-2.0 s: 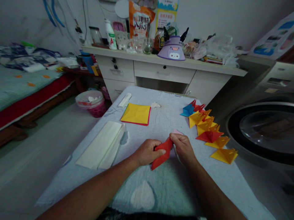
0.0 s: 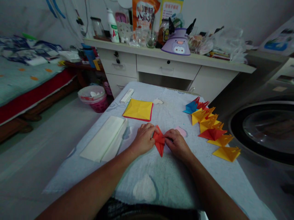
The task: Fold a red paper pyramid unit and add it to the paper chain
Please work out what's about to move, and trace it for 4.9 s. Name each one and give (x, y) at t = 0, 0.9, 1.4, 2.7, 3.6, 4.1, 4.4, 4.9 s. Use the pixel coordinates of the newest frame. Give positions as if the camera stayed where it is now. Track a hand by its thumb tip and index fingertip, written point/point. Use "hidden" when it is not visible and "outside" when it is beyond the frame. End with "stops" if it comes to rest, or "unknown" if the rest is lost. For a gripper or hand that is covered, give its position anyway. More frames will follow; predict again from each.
red folded paper unit: (159, 141) (159, 142) (159, 141) (158, 138) (159, 137) (159, 141) (159, 141) (158, 134)
left hand: (151, 139)/(159, 134) (155, 137)/(162, 132) (155, 138)/(161, 132) (161, 133)/(159, 134) (159, 132)/(157, 125) (155, 135)/(159, 134) (154, 136)/(158, 137) (156, 139)/(158, 140)
right hand: (164, 139)/(161, 139) (163, 136)/(162, 136) (164, 136)/(165, 133) (160, 141)/(161, 137) (163, 135)/(166, 135) (167, 140)/(161, 136) (167, 144)/(159, 139) (162, 138)/(161, 139)

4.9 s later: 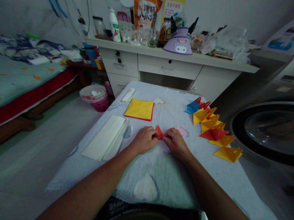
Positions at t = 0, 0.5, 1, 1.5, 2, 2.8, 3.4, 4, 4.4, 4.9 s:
red folded paper unit: (159, 134) (158, 133) (159, 133) (159, 134) (160, 138) (160, 141) stops
left hand: (156, 139)/(158, 140) (155, 136)/(157, 129) (155, 138)/(155, 136) (153, 138)/(155, 135) (151, 135)/(156, 128) (157, 139)/(156, 141) (161, 137)/(161, 140) stops
right hand: (163, 138)/(162, 139) (161, 136)/(164, 134) (160, 136)/(163, 130) (166, 137)/(167, 128) (170, 140)/(163, 138) (164, 140)/(162, 139) (165, 138)/(166, 137) (165, 138)/(164, 138) (164, 139)/(164, 141) (165, 139)/(165, 141)

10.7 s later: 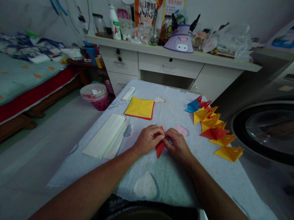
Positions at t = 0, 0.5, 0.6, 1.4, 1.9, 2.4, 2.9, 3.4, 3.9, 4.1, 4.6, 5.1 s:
red folded paper unit: (160, 144) (164, 135) (164, 137) (161, 140) (165, 136) (172, 126) (167, 132) stops
left hand: (163, 136)/(164, 139) (158, 133)/(159, 122) (157, 132)/(159, 122) (153, 130)/(158, 122) (153, 130)/(158, 122) (154, 131)/(158, 122) (154, 131)/(157, 122) (154, 131)/(158, 123) (164, 139)/(168, 134) (165, 143)/(171, 137) (159, 133)/(163, 134) (156, 130)/(159, 131)
right hand: (163, 138)/(162, 140) (169, 134)/(168, 132) (169, 137)/(167, 133) (166, 137)/(157, 134) (171, 135)/(167, 133) (178, 127)/(177, 127) (173, 132)/(172, 131) (172, 132)/(171, 131) (171, 131)/(170, 130) (171, 131)/(171, 130) (173, 131)/(171, 129) (174, 130)/(173, 129)

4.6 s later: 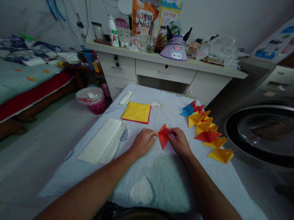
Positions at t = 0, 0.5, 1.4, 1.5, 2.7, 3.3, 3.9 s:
red folded paper unit: (164, 136) (165, 136) (188, 123) (191, 123) (190, 130) stops
right hand: (169, 135)/(168, 133) (170, 133)/(169, 133) (194, 126)/(194, 123) (195, 126)/(195, 122) (197, 130)/(196, 131) (199, 131)/(200, 127) (164, 137)/(165, 131)

